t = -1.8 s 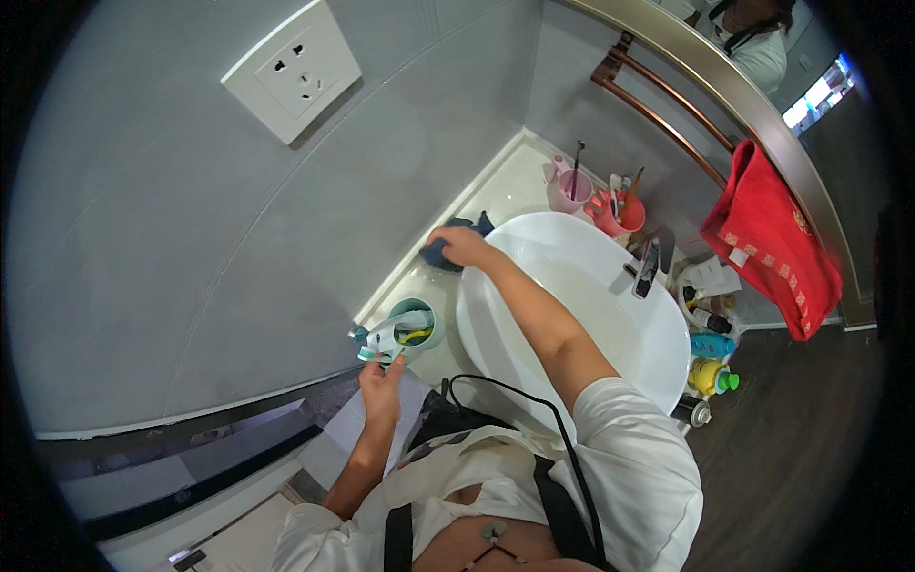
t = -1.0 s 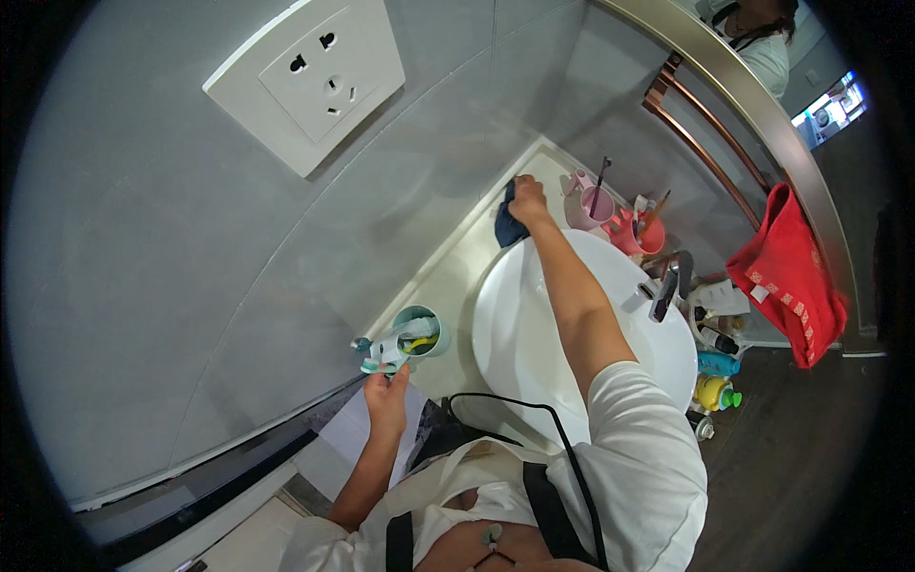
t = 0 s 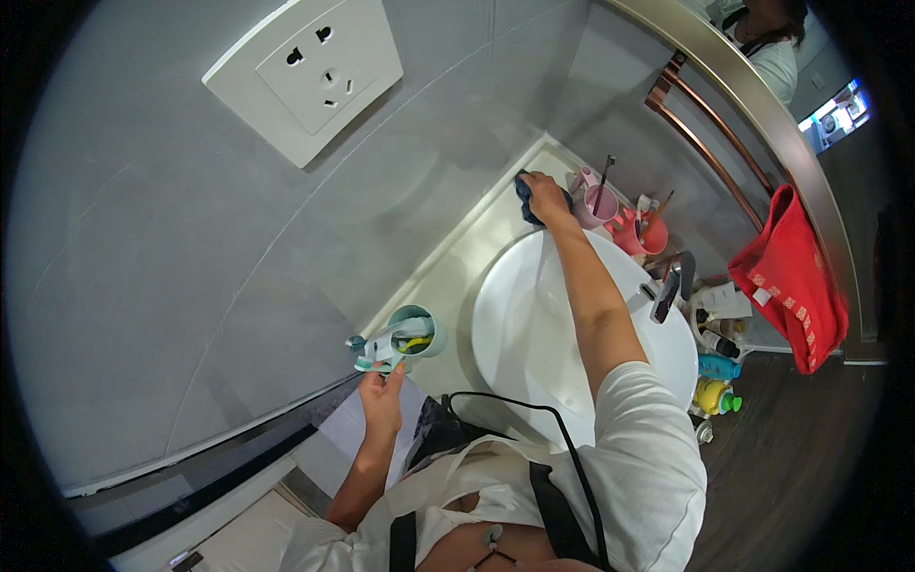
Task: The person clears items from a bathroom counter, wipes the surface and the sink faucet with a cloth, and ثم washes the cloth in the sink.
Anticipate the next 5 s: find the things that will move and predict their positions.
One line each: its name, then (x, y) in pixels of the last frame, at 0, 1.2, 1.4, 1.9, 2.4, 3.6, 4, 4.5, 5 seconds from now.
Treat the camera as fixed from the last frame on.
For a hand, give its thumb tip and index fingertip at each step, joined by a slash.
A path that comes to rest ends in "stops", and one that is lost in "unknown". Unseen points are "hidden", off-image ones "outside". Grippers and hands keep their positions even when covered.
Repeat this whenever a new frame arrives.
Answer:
dark blue cloth: (529, 200) (507, 210) (491, 225) (425, 317) (457, 238) (473, 231) (388, 342) (461, 392) (538, 457)
mint green cup with toothbrush and toothpaste: (412, 333) (408, 337) (399, 345) (381, 368) (363, 377) (362, 427) (335, 428) (342, 441) (403, 471)
left hand: (400, 366)/(394, 353) (394, 376)/(381, 353) (389, 380)/(379, 361) (372, 403)/(361, 384) (357, 413)/(345, 393) (358, 460)/(344, 442) (332, 459)/(315, 435) (333, 465)/(317, 442) (388, 493)/(374, 470)
right hand: (535, 193)/(523, 176) (497, 226)/(488, 209) (476, 249)/(466, 232) (429, 319)/(409, 292) (455, 238)/(475, 203) (467, 250)/(473, 233) (397, 349)/(379, 344) (443, 412)/(444, 406) (525, 473)/(518, 465)

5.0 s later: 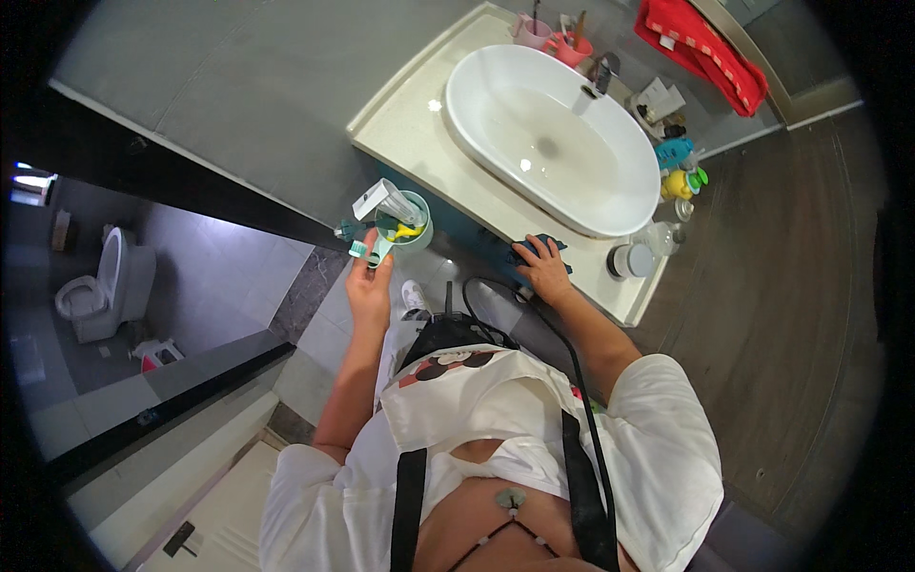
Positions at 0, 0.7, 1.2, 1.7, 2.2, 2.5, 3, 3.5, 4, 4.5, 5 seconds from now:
dark blue cloth: (535, 253) (458, 171) (416, 107) (501, 200) (584, 268) (541, 229) (533, 219) (562, 196) (530, 100) (501, 91) (501, 91)
mint green cup with toothbrush and toothpaste: (403, 222) (398, 216) (356, 124) (420, 134) (466, 162) (469, 156) (454, 62) (474, 30) (453, 29) (441, 33) (443, 33)
left hand: (388, 260)/(372, 231) (385, 258)/(370, 232) (345, 176)/(334, 156) (397, 178)/(386, 155) (437, 199)/(424, 175) (439, 192)/(427, 167) (434, 95)/(426, 78) (458, 52)/(451, 39) (433, 62)/(430, 52) (420, 74)/(416, 61) (423, 77)/(419, 62)
right hand: (526, 275)/(517, 270) (462, 184)/(454, 159) (416, 130)/(414, 116) (504, 224)/(500, 212) (566, 299)/(574, 274) (536, 258)/(531, 241) (538, 246)/(534, 232) (567, 212)/(571, 197) (531, 110)/(537, 93) (478, 49)/(482, 46) (476, 45)/(479, 44)

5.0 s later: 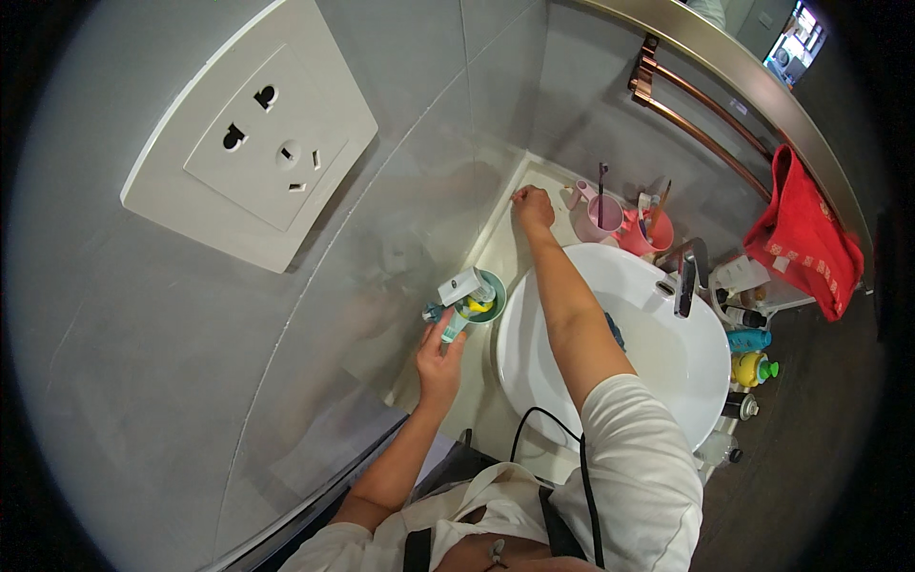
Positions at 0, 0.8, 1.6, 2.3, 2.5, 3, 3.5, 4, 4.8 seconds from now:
dark blue cloth: (615, 332) (585, 340) (587, 360) (595, 371) (597, 371) (606, 391) (632, 378) stops
mint green cup with toothbrush and toothpaste: (479, 296) (514, 238) (547, 205) (543, 198) stops
white jar with grey lid: (687, 480) (687, 480) (687, 480) (687, 480) (687, 480) (687, 480) (687, 480) (687, 480) (705, 477)
left hand: (460, 336)/(450, 309) (496, 267)/(485, 245) (529, 225)/(521, 202) (522, 242)/(509, 218) (547, 313)/(551, 292) (581, 379)/(573, 381) (607, 417)/(607, 403) (668, 480)/(682, 454) (689, 485)/(714, 453)
right hand: (516, 199)/(519, 195) (589, 314)/(598, 301) (594, 357)/(610, 341) (610, 364)/(618, 356) (598, 382)/(611, 364) (620, 380)/(620, 374) (671, 417)/(671, 405) (715, 447)/(730, 434) (745, 443)/(758, 435)

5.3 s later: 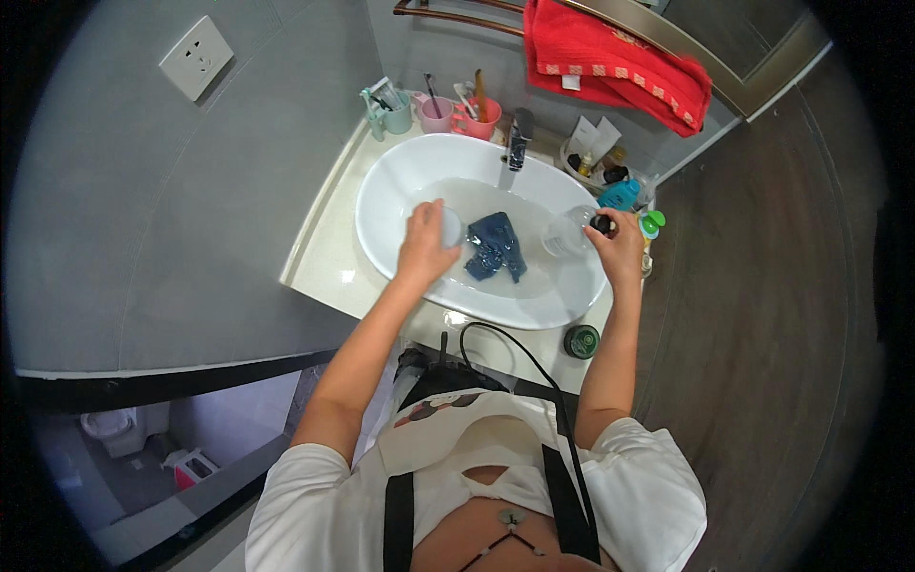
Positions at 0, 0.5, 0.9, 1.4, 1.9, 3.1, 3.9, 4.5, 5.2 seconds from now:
white jar with grey lid: (448, 227) (377, 202) (379, 214) (398, 224) (461, 242) hidden (579, 286) (622, 293) (628, 284)
clear bottle with black cap: (573, 232) (552, 165) (551, 143) (550, 135) stops
dark green round jar: (580, 342) (580, 342) (580, 342) (580, 342) (580, 342) (603, 314) (627, 298) (627, 298) (615, 292)
left hand: (455, 248)/(440, 201) (391, 220)/(368, 182) (392, 233)/(370, 193) (413, 243)/(386, 199) (472, 261)/(442, 211) unknown
right hand: (590, 230)/(602, 214) (562, 166)/(576, 150) (558, 142)/(569, 131) (554, 176)/(554, 171) (487, 273)/(492, 231) (595, 329)/(615, 302) (574, 323)/(594, 282) (602, 303)/(636, 291) (602, 286)/(642, 288)

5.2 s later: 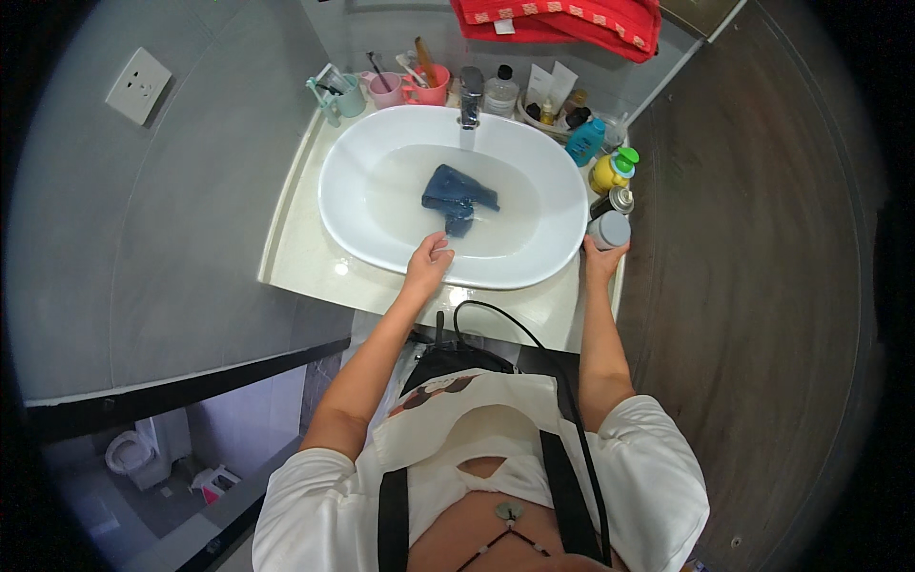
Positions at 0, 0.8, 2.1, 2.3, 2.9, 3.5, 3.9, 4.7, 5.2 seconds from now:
dark blue cloth: (456, 196) (456, 196) (456, 196) (456, 196) (456, 196) (454, 190) (436, 197) (456, 225) (471, 189)
white jar with grey lid: (612, 230) (598, 233) (319, 137) (325, 136) (334, 128) (324, 122) stops
dark green round jar: (595, 239) (565, 229) (322, 148) (327, 146) (339, 133) stops
left hand: (451, 253)/(442, 234) (402, 237)/(395, 223) (308, 153)/(314, 150) (313, 151)/(317, 148) (324, 139)/(327, 138) (382, 186)/(384, 181) (410, 203)/(423, 205) (421, 195)/(425, 199) (412, 172)/(411, 164)
right hand: (584, 236)/(628, 234) (563, 245)/(608, 228) (331, 163)/(338, 128) (338, 159)/(345, 128) (430, 171)/(434, 156) (465, 219)/(468, 183) (432, 215)/(445, 195) (483, 198)/(482, 202) (540, 169)/(542, 169)

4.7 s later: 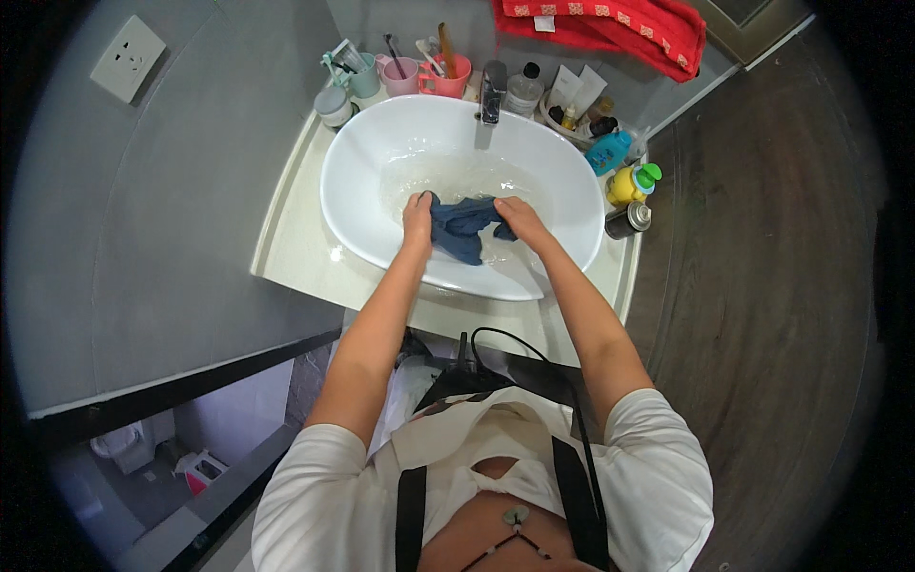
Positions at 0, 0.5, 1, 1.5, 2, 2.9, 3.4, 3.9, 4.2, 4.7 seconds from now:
dark blue cloth: (463, 226) (484, 190) (485, 204) (483, 212) (524, 142) (471, 188) (404, 136) (342, 181) (359, 214) (467, 259)
left hand: (427, 192)/(431, 195) (420, 167)/(420, 158) (406, 209)/(414, 204) (389, 234)/(396, 219) (393, 232)/(394, 226) (400, 237)/(401, 229) (395, 225)/(393, 214) (317, 216)/(321, 212) (312, 222)/(313, 217) (404, 219)/(410, 217)
right hand: (494, 199)/(491, 203) (555, 173)/(556, 173) (555, 195)/(556, 187) (507, 221)/(507, 207) (545, 129)/(544, 126) (468, 178)/(480, 156) (411, 108)/(423, 101) (332, 190)/(335, 186) (348, 234)/(350, 232) (474, 269)/(473, 272)

